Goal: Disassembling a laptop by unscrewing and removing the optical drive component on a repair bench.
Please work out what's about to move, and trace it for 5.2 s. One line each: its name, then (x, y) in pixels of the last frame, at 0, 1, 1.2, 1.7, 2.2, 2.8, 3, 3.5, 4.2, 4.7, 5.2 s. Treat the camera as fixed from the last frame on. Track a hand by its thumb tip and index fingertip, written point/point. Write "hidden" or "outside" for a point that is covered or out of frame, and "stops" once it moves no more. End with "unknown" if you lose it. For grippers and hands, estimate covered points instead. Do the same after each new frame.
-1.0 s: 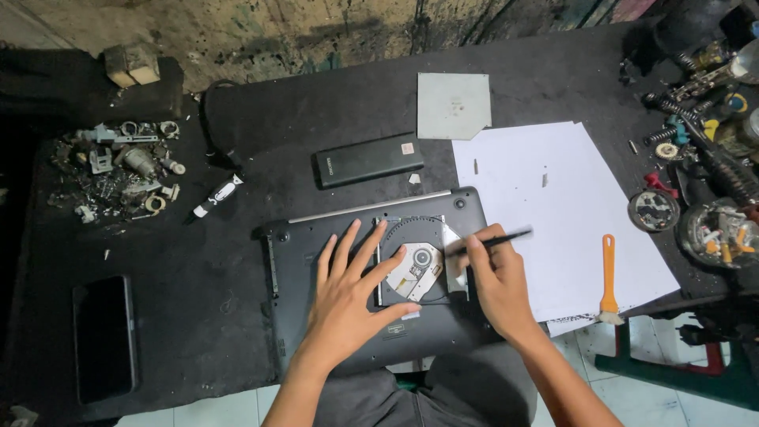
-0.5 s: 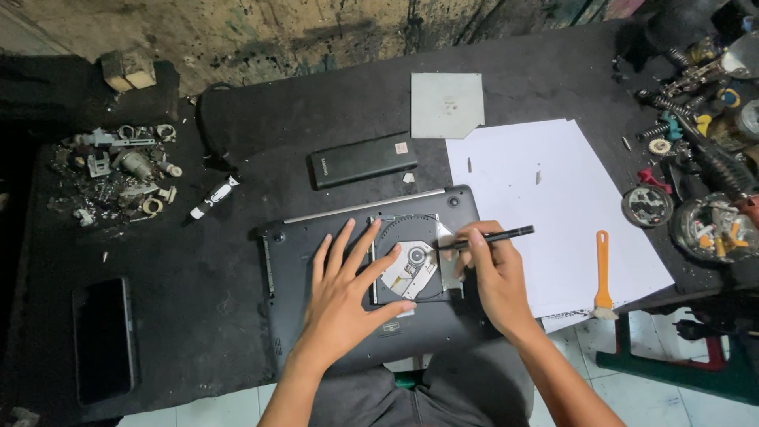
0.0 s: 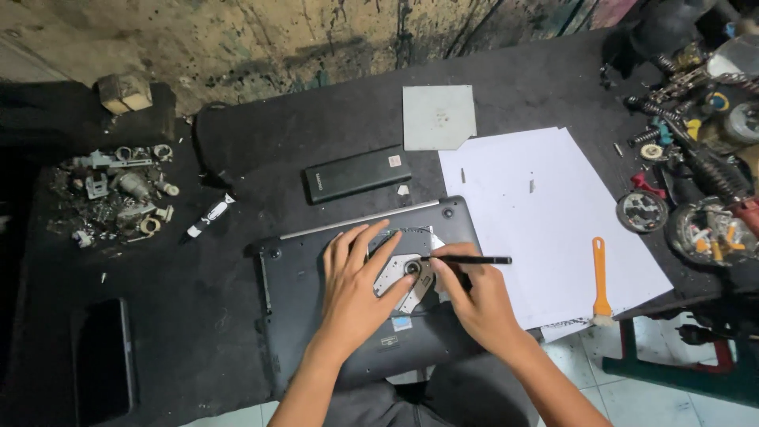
left hand: (412, 279)/(401, 239) (408, 275)/(400, 240) (408, 274)/(400, 239) (412, 273)/(401, 239) (411, 276)/(401, 238) (410, 277)/(401, 240) (411, 276)/(401, 240) (412, 275)/(402, 237) (411, 276)/(402, 239) (401, 263)/(402, 237) (410, 275)/(402, 238)

